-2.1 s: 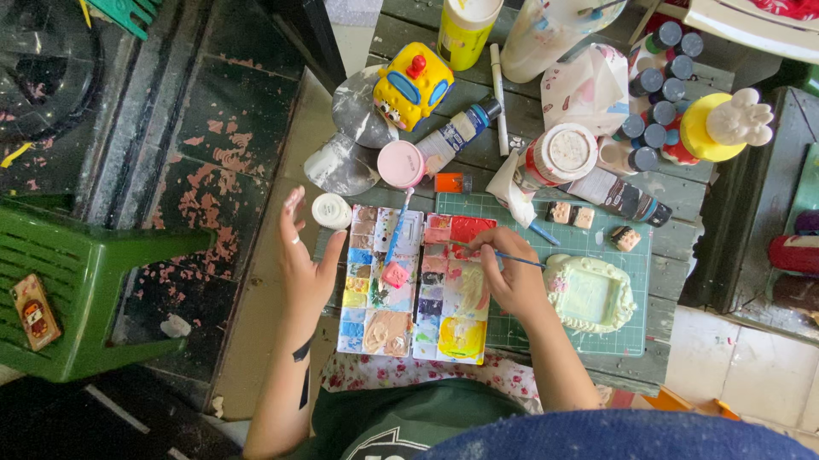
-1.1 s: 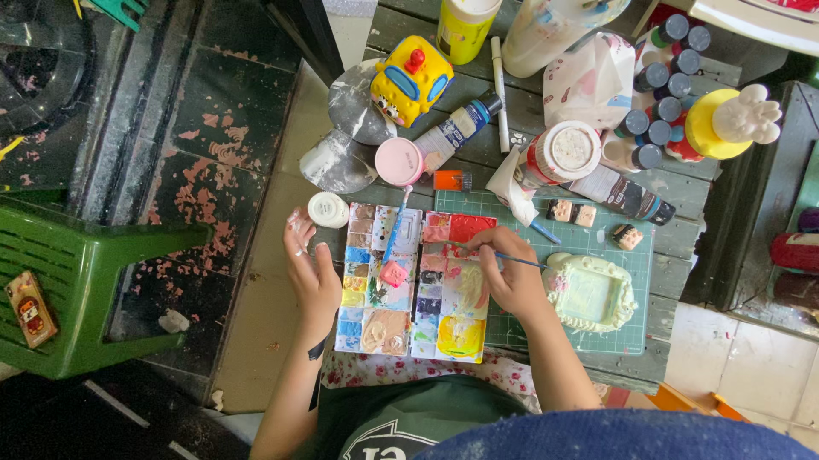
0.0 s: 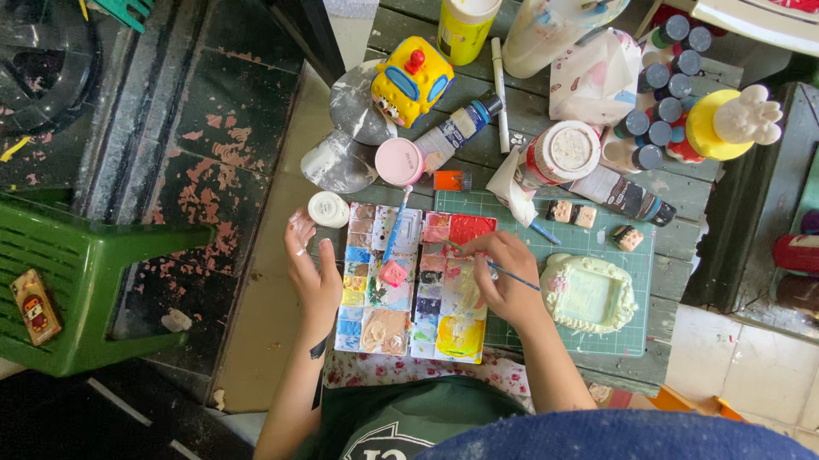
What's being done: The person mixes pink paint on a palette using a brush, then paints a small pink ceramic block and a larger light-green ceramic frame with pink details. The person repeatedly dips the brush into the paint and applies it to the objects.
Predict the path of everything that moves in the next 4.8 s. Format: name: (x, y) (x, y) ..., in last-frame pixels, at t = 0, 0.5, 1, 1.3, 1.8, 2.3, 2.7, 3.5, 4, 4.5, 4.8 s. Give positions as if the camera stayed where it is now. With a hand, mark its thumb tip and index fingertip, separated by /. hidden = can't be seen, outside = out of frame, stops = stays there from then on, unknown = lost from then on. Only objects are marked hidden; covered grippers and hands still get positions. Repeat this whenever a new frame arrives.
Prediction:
thin dark-blue paintbrush: (494, 266) (499, 261) (488, 265) (487, 264) (501, 262) (514, 257) (499, 261) (487, 265) (521, 256) (532, 275) (534, 276)
left hand: (324, 238)/(298, 213) (323, 239)/(298, 213) (322, 238)/(299, 213) (322, 239)/(300, 213) (320, 239)/(299, 213) (320, 240)/(299, 212) (320, 240)/(299, 212) (320, 240)/(299, 214) (313, 267)/(280, 248) (390, 290)/(376, 263) (391, 286)/(377, 260)
right hand: (479, 258)/(469, 252) (485, 257)/(477, 252) (478, 258)/(465, 253) (478, 260)/(466, 254) (492, 260)/(480, 254) (504, 246)/(491, 248) (489, 250)/(483, 251) (477, 259)/(472, 253) (519, 248)/(506, 245) (526, 268)/(519, 267) (527, 270)/(521, 270)

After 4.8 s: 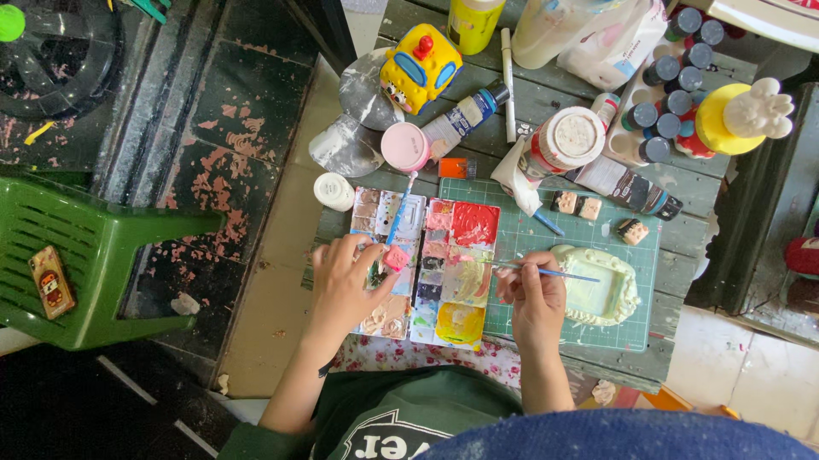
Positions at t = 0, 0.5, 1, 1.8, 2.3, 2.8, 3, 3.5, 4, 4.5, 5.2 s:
thin dark-blue paintbrush: (537, 271) (541, 275) (531, 281) (564, 331) (578, 336) (574, 337) (571, 349) (572, 342) (575, 354) (567, 399) (556, 427)
small pink ceramic block: (395, 258) (398, 258) (404, 259) (428, 310) (454, 352) (457, 357) (457, 361) (456, 367) (457, 364) (457, 362) (450, 357)
left hand: (395, 275)/(382, 248) (399, 272)/(390, 237) (413, 269)/(398, 237) (427, 317)/(425, 277) (452, 360)/(451, 317) (452, 360)/(451, 324) (452, 360)/(450, 331) (451, 365)/(456, 337) (450, 363)/(456, 334) (452, 362)/(456, 330) (446, 357)/(450, 323)
right hand: (531, 265)/(524, 264) (535, 270)/(527, 270) (513, 272)/(513, 271) (547, 321)/(537, 319) (551, 332)/(540, 332) (546, 331)/(535, 331) (540, 337)/(532, 336) (544, 332)/(534, 332) (536, 341)/(532, 340) (530, 374)/(521, 366) (515, 389)/(510, 381)

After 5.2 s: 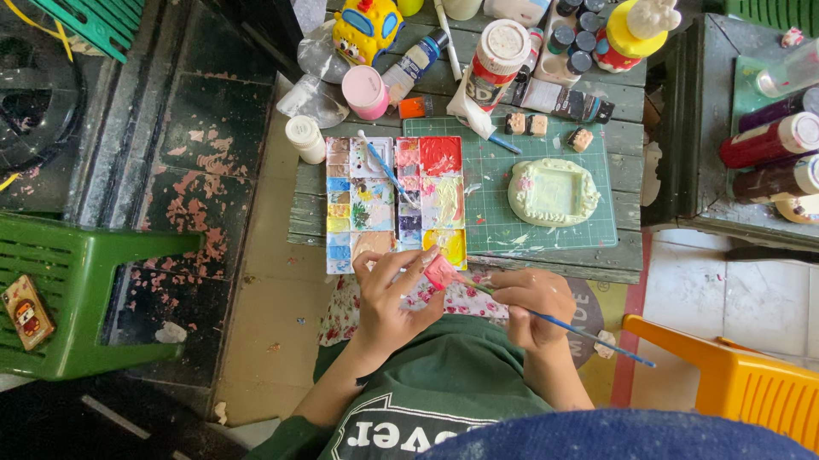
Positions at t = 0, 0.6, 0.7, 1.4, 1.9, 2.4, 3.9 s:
thin dark-blue paintbrush: (550, 319) (546, 263) (478, 225) (397, 178) (537, 240) (524, 250) (537, 273)
small pink ceramic block: (439, 271) (402, 255) (354, 244) (333, 243) (390, 247) (429, 270) (423, 268)
left hand: (439, 291)/(435, 250) (404, 272)/(394, 237) (365, 255)/(340, 223) (340, 258)/(311, 224) (381, 260)/(395, 229) (411, 279)/(440, 259) (412, 284)/(424, 252)
right hand: (506, 294)/(501, 292) (510, 241)/(500, 237) (461, 201)/(457, 199) (376, 173)/(391, 165) (531, 222)/(517, 213) (499, 247)/(494, 254) (508, 265)/(509, 263)

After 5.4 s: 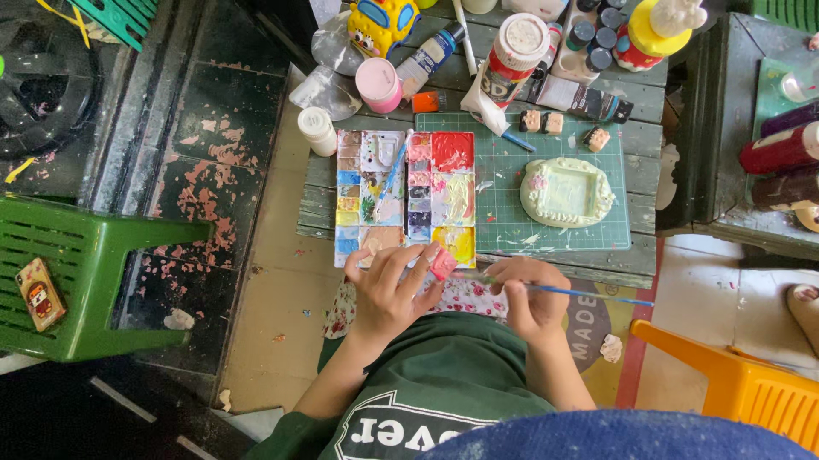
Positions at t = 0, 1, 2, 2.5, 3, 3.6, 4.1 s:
thin dark-blue paintbrush: (550, 289) (564, 252) (534, 344) (559, 335) (541, 312) (539, 266) (542, 319)
left hand: (441, 277)/(433, 247) (441, 283)/(442, 250) (443, 288)/(438, 250) (437, 286)/(433, 247) (427, 286)/(438, 258) stops
right hand: (507, 274)/(502, 273) (518, 252)/(513, 252) (486, 311)/(483, 304) (513, 306)/(505, 301) (503, 298)/(502, 294) (522, 262)/(512, 265) (509, 299)/(500, 293)

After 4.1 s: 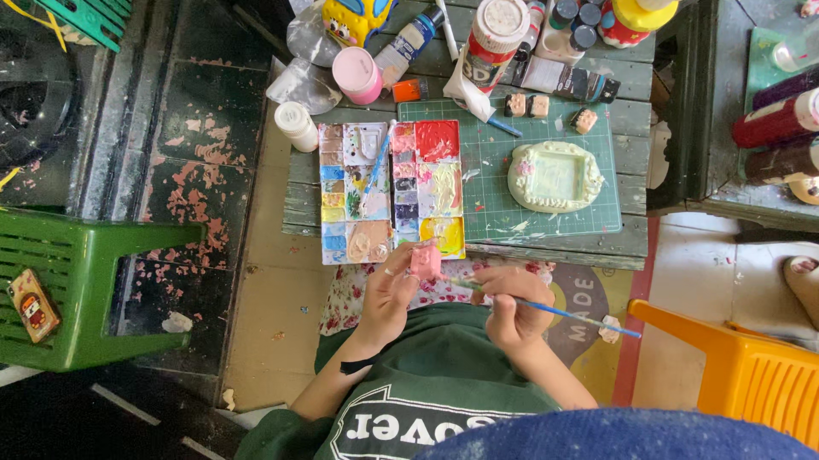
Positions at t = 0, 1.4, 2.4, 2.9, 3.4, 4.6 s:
thin dark-blue paintbrush: (535, 305) (535, 292) (536, 259) (546, 260) (539, 285) (520, 304)
left hand: (416, 278)/(432, 249) (402, 282)/(423, 258) (416, 281)/(445, 264) (416, 280)/(440, 270) (409, 278)/(433, 266) (411, 276)/(434, 258)
right hand: (501, 287)/(492, 281) (505, 286)/(508, 280) (489, 256)/(498, 260) (501, 254)/(508, 253) (490, 265)/(493, 263) (476, 285)/(482, 284)

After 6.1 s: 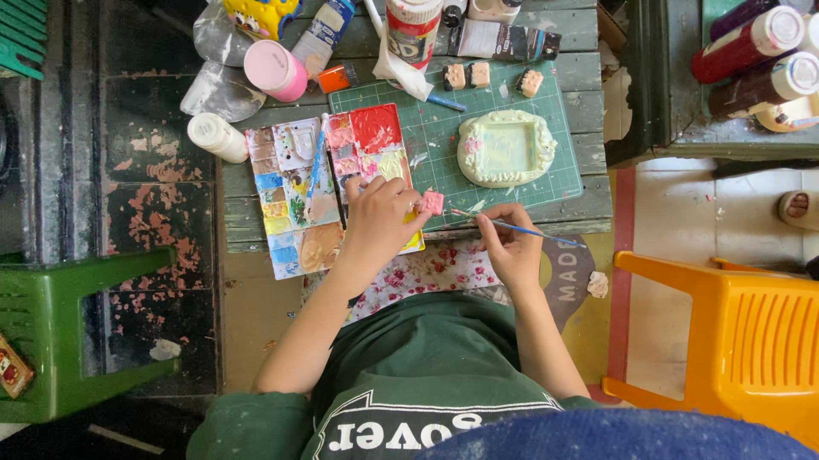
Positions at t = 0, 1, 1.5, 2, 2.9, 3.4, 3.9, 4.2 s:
thin dark-blue paintbrush: (512, 227) (500, 229) (493, 232) (490, 234) (488, 239) (502, 226) (493, 242) (488, 247)
small pink ceramic block: (431, 202) (426, 204) (425, 203) (420, 204) (415, 204) (418, 208) (419, 215) (416, 217)
left hand: (429, 212)/(417, 202) (421, 218)/(419, 196) (420, 218)/(418, 194) (414, 218)/(409, 193) (410, 220)/(404, 194) (413, 221)/(414, 194) (410, 230)/(418, 201) (419, 233)/(409, 207)
right hand: (479, 218)/(487, 216) (468, 221)/(464, 221) (467, 222)/(463, 218) (461, 219)/(458, 215) (460, 225)/(455, 222) (477, 214)/(478, 207) (465, 234)/(465, 230) (459, 236)/(461, 232)

